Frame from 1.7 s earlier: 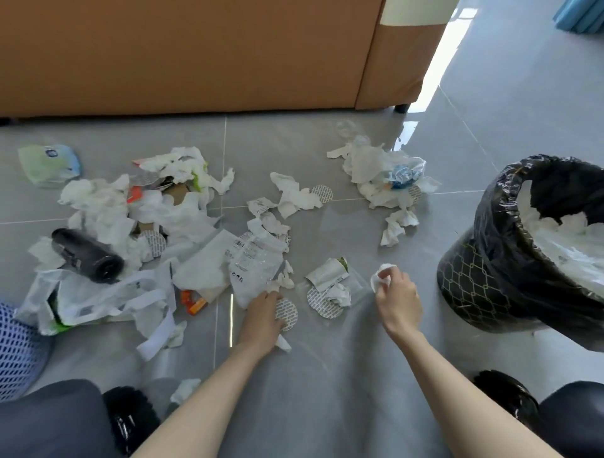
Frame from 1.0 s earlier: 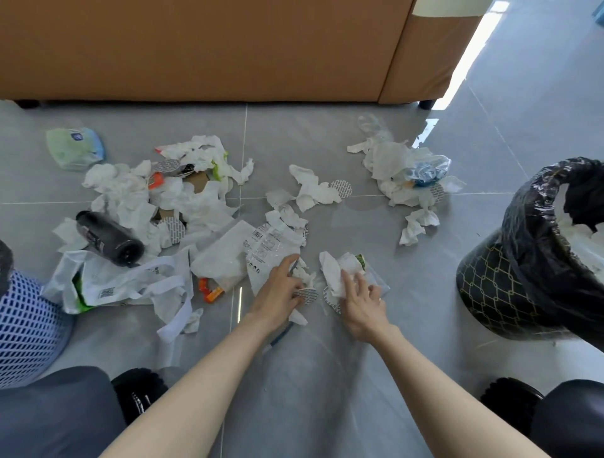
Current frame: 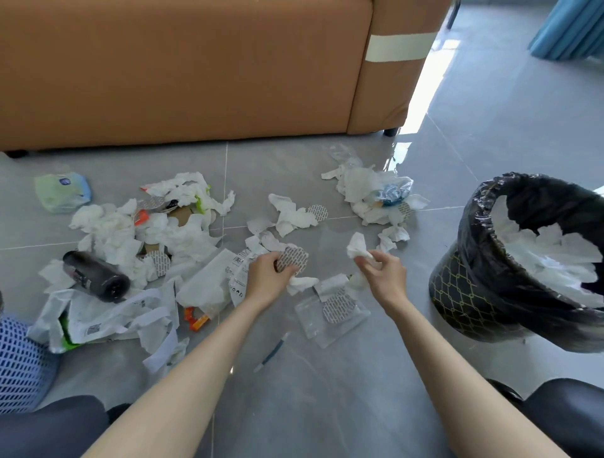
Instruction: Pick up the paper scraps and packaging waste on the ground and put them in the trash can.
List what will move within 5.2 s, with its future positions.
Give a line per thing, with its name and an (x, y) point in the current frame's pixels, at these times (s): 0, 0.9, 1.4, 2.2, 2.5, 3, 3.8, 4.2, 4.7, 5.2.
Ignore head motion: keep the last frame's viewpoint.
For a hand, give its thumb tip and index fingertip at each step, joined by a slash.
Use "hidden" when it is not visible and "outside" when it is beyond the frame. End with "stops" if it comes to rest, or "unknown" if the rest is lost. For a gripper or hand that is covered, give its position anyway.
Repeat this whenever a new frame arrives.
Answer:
round printed seal with paper scrap: (293, 259) (565, 245) hidden hidden hidden hidden hidden hidden hidden hidden
small crumpled white tissue: (358, 247) outside hidden hidden hidden hidden hidden hidden hidden hidden
clear wrapper with round printed seal: (333, 309) (333, 309) (333, 309) (333, 309) (318, 310) (316, 318) (428, 202) outside outside (536, 264)
printed white plastic packet: (243, 271) (243, 271) (243, 271) (243, 271) (254, 275) (259, 276) (340, 152) (585, 95) (564, 243) (521, 233)
left hand: (297, 266)/(288, 273) (560, 219)/(544, 203) (455, 181)/(457, 168) (275, 328)/(269, 307) (250, 307)/(240, 278) (257, 294)/(236, 261) (342, 168)/(317, 130) (598, 117)/(554, 66) (566, 248)/(547, 212) (520, 245)/(507, 214)
right hand: (356, 255)/(356, 257) (599, 250)/outside (527, 192)/(516, 176) (341, 312)/(329, 276) (332, 314)/(323, 287) (330, 315)/(327, 310) (418, 196)/(424, 187) outside outside (531, 273)/(530, 236)

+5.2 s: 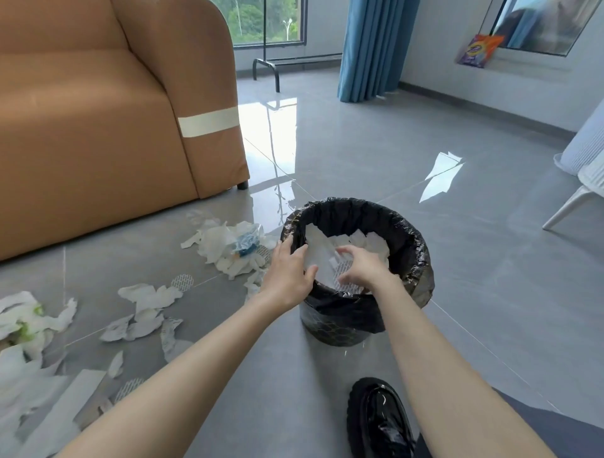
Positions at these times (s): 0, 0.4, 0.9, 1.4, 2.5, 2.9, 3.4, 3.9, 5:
white and green bag with handles: outside outside outside outside outside outside outside outside (164, 139)
flat white paper wrapper: (64, 411) (64, 411) (64, 411) (64, 411) (64, 411) (64, 411) (67, 406) (70, 407) (299, 164)
orange wrapper strip: outside outside outside outside outside outside outside outside (275, 236)
thin blue strip wrapper: outside outside outside outside (110, 435) (84, 457) outside outside hidden
left hand: (315, 262)/(304, 239) (300, 261)/(296, 233) (175, 291)/(170, 264) (64, 457)/(58, 437) outside outside outside outside (167, 228)/(199, 161)
right hand: (341, 278)/(336, 247) (345, 279)/(331, 251) (243, 234)/(236, 225) (145, 431)/(136, 427) (129, 426)/(129, 438) (52, 432)/(59, 433) outside/(23, 445) (65, 440)/(53, 440) (309, 150)/(311, 153)

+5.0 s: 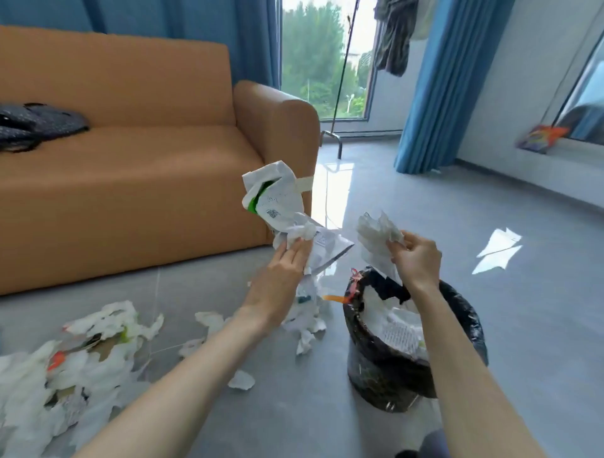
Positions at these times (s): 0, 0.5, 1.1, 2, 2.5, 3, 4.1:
white and green bag with handles: (288, 212) (398, 248) (401, 299) (386, 319) (378, 323) (372, 317) (375, 310)
flat white paper wrapper: (379, 241) (428, 320) hidden hidden hidden hidden hidden
orange wrapper strip: (344, 291) (339, 324) (334, 353) stops
left hand: (276, 273)/(308, 229) (368, 295)/(410, 263) (377, 329)/(389, 330) (376, 318)/(376, 318) (363, 311)/(361, 289) (351, 302)/(352, 280) (183, 302)/(182, 286)
right hand: (387, 231)/(386, 231) (462, 283)/(451, 265) (420, 324)/(397, 314) (386, 322)/(378, 308) (380, 349)/(373, 328) (385, 332)/(377, 320) (254, 319)/(246, 313)

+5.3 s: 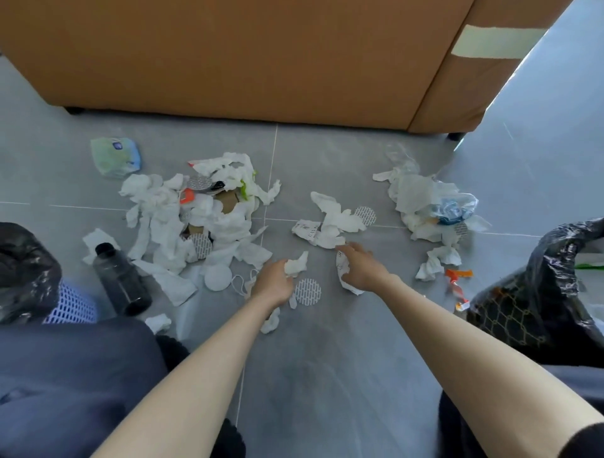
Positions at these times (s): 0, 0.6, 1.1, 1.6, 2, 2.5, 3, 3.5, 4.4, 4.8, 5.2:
pink folded face mask: hidden (282, 287) (266, 276) (290, 254) (297, 282) (302, 290) (311, 287) (481, 174) outside stops
bunch of tissue and label scraps: (347, 271) (332, 275) (313, 269) (317, 285) (328, 295) (336, 301) (379, 276) outside outside stops
black trash can with gold pattern: (545, 297) (545, 297) (545, 297) (545, 297) (545, 297) (545, 297) (545, 297) (545, 297) (545, 297) (587, 326) outside
left hand: (287, 275)/(285, 258) (267, 309)/(276, 281) (264, 285)/(262, 284) (291, 265)/(287, 258) (296, 298)/(285, 293) (286, 293)/(291, 282) (294, 289)/(295, 281) (486, 200)/(469, 185) outside (455, 227)/(454, 213) (450, 237)/(448, 226)
right hand: (345, 273)/(339, 245) (345, 290)/(336, 276) (311, 287)/(320, 292) (315, 305)/(317, 297) (331, 312)/(333, 293) (336, 315)/(338, 296) (365, 288)/(368, 276) (571, 211)/(580, 203) outside (552, 265)/(563, 226) (596, 293)/outside

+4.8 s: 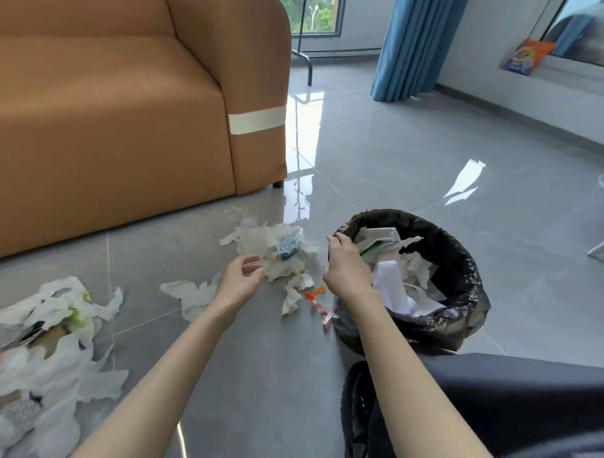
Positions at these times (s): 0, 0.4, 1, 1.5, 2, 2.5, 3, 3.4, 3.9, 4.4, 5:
orange wrapper strip: (318, 303) (318, 303) (316, 293) (314, 297) (287, 292) (281, 308) (267, 269) (350, 191) (457, 233) (495, 271) (495, 271)
black trash can with gold pattern: (412, 283) (434, 282) (436, 291) (436, 291) (436, 291) (436, 291) (436, 291) (436, 291) (436, 291) (437, 291) (492, 298)
torn white tissue: (192, 295) (192, 295) (192, 295) (185, 291) (181, 287) (195, 292) (215, 285) (285, 214) (423, 228) (453, 240) (453, 240)
twisted white tissue: (295, 292) (295, 292) (295, 292) (295, 292) (291, 290) (287, 293) (280, 274) (365, 226) (453, 225) (496, 246) (496, 246)
round printed seal: (223, 280) (223, 280) (223, 280) (223, 280) (223, 280) (227, 288) (235, 300) stops
left hand: (260, 267)/(260, 256) (267, 275)/(267, 266) (233, 289)/(229, 274) (222, 295)/(218, 277) (225, 283)/(214, 269) (220, 298)/(222, 286) (223, 281)/(220, 273) (294, 205)/(292, 194) (427, 223)/(430, 207) (366, 219)/(373, 201) (349, 228)/(353, 213)
right hand: (334, 264)/(329, 233) (369, 269)/(366, 228) (292, 305)/(304, 288) (311, 300)/(305, 296) (276, 295)/(288, 277) (279, 304)/(277, 303) (263, 268)/(263, 267) (345, 193)/(345, 189) (458, 218)/(459, 211) (383, 248)/(376, 236) (414, 260)/(409, 240)

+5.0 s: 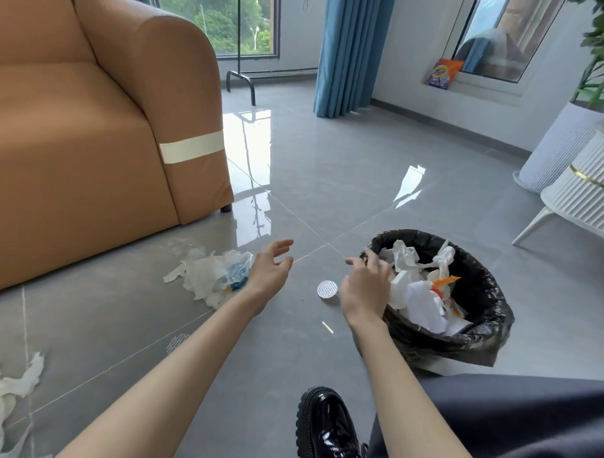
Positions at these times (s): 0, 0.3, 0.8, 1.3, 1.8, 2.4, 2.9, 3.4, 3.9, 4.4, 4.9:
black trash can with gold pattern: (436, 300) (408, 305) stops
round printed seal: (178, 343) (178, 343) (178, 343) (178, 343) (183, 338) (168, 342) (174, 365) (166, 290) (288, 176) (400, 244) (397, 280)
round printed seal: (327, 290) (327, 290) (325, 287) (303, 302) (244, 284) (233, 338) (243, 339) (249, 263) (373, 165) (448, 255) (425, 283)
blue plastic wrapper with tissues: (219, 275) (219, 275) (219, 275) (219, 275) (219, 274) (210, 310) (204, 340) (206, 273) (329, 168) (424, 247) (418, 256)
left hand: (289, 255)/(293, 238) (260, 258)/(265, 245) (230, 274)/(234, 263) (217, 291)/(219, 280) (192, 346)/(182, 320) (176, 344)/(169, 341) (184, 370)/(173, 366) (184, 288)/(173, 298) (302, 179)/(292, 181) (404, 242)/(391, 240) (385, 279)/(387, 264)
right hand: (357, 278)/(351, 258) (304, 289)/(301, 275) (318, 290)/(328, 273) (296, 305)/(302, 293) (229, 289)/(249, 263) (228, 345)/(218, 332) (237, 350)/(219, 338) (239, 278)/(226, 262) (371, 177)/(354, 160) (443, 266)/(439, 251) (420, 286)/(426, 277)

